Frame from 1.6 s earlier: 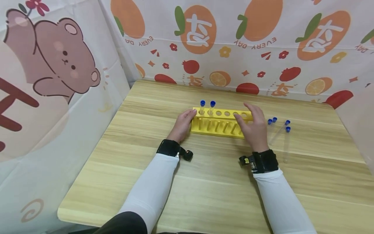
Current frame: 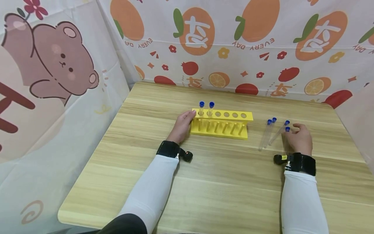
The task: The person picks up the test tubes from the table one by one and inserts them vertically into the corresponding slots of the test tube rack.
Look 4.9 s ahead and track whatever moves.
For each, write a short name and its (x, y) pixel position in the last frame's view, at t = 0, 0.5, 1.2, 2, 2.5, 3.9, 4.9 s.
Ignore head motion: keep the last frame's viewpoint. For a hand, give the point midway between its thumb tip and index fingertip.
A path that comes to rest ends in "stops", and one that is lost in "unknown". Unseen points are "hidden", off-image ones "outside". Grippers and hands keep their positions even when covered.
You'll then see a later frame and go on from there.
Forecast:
clear test tube with blue cap: (286, 143) (288, 143) (289, 143) (289, 142) (289, 137) (281, 123) (272, 123)
right hand: (280, 128) (281, 130) (281, 130) (283, 128) (284, 121) (273, 109) (261, 112)

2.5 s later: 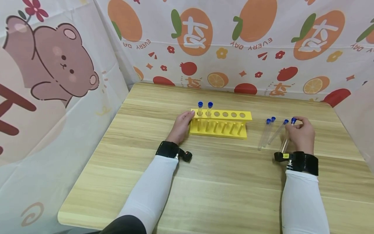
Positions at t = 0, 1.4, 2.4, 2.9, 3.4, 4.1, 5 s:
clear test tube with blue cap: (288, 136) (280, 123) (270, 123) (270, 122) (274, 109) (257, 105) (225, 104)
right hand: (283, 120) (271, 108) (259, 112) (260, 112) (270, 100) (253, 99) (217, 98)

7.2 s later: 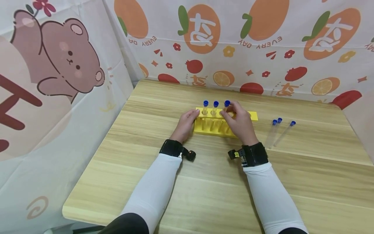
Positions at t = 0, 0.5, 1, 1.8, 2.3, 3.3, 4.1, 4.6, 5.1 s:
right hand: (213, 108) (214, 107) (219, 105) (259, 97) (281, 105) (278, 124) (273, 126) stops

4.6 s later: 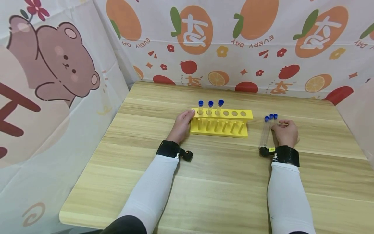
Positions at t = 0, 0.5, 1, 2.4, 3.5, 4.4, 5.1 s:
clear test tube with blue cap: (273, 131) (274, 131) (274, 131) (275, 125) (260, 104) (243, 108) (239, 112)
right hand: (267, 124) (267, 123) (269, 123) (272, 114) (257, 92) (237, 97) (232, 100)

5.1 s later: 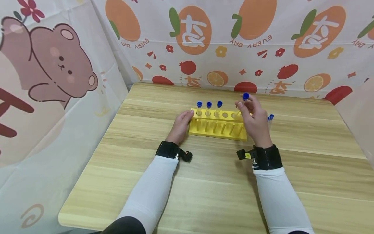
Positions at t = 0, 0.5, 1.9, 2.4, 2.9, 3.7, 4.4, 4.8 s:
clear test tube with blue cap: (238, 111) (239, 107) (229, 113) (227, 115) stops
right hand: (231, 99) (234, 97) (220, 106) (218, 107) (217, 107) (216, 111) stops

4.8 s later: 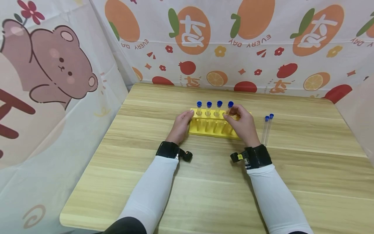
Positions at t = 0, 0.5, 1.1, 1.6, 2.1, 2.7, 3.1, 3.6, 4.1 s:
right hand: (217, 112) (218, 111) (232, 102) (255, 101) (258, 109) (260, 116) (257, 119) (254, 122) (253, 122)

